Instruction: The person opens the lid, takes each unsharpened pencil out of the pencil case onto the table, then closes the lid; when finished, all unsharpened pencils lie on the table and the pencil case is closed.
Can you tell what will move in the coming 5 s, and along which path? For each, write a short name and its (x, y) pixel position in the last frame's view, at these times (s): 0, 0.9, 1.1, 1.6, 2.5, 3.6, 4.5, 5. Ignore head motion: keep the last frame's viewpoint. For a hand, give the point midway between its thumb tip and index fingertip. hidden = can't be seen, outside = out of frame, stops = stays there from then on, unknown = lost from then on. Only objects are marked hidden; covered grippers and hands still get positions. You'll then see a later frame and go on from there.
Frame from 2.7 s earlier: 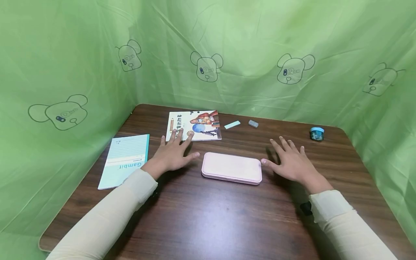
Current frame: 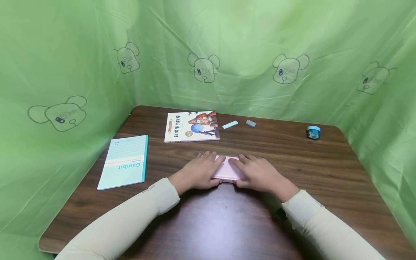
left hand: (222, 171) (206, 164) (208, 166) (209, 168) (209, 170) (207, 173) stops
right hand: (233, 171) (240, 146) (240, 138) (238, 133) (244, 131) (239, 169) stops

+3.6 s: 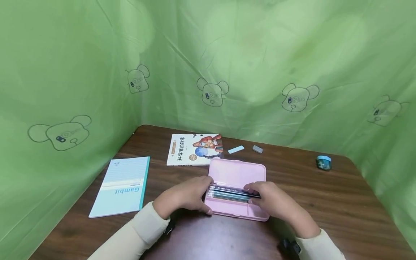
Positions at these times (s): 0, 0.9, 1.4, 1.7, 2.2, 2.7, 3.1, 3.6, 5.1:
dark blue pencil: hidden hidden hidden hidden (235, 192) (247, 177) (275, 165) (282, 174) (286, 182)
right hand: (246, 198) (246, 197) (245, 197) (244, 197) (245, 197) (261, 184) (286, 173) (293, 183) (291, 186)

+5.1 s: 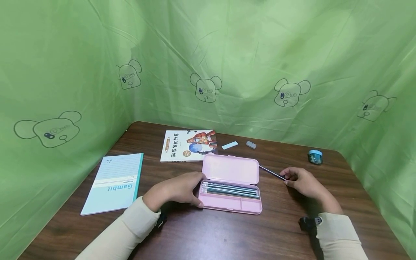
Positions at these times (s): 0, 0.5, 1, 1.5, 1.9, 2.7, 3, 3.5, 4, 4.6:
right hand: (283, 181) (284, 181) (284, 181) (283, 181) (283, 180) (281, 172) (257, 177) (238, 192) (236, 197) (236, 199)

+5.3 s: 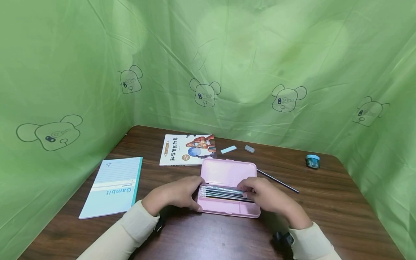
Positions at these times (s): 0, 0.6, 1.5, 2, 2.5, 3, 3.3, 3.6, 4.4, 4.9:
light blue pencil: (229, 190) (269, 167) (276, 178) (276, 178) (278, 177) (278, 178) stops
right hand: (241, 194) (278, 175) (282, 183) (284, 182) (286, 182) (286, 182) (286, 182) (286, 182) (242, 192) (238, 199)

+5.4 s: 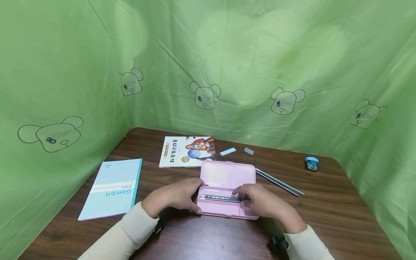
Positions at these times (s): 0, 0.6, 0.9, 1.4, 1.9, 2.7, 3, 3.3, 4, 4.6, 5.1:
dark blue pencil: hidden hidden hidden (228, 193) (242, 177) (273, 175) (277, 178) (277, 179) stops
right hand: (238, 202) (238, 201) (238, 200) (241, 196) (256, 184) (284, 182) (289, 184) (288, 185) (288, 184) (288, 184) (281, 181)

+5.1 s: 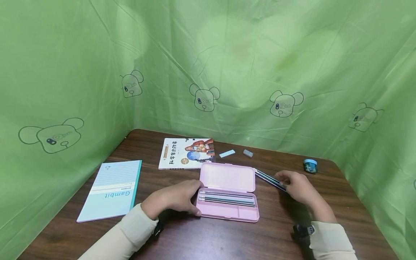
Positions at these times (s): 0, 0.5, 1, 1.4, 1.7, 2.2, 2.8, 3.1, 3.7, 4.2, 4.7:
light blue pencil: hidden hidden hidden hidden (225, 199) (225, 198) (227, 193) (242, 180) (275, 170) (278, 180) (277, 180)
right hand: (280, 182) (257, 186) (242, 200) (240, 203) (240, 204) (241, 205) (242, 199) (257, 188) (287, 180) (289, 187) (289, 187)

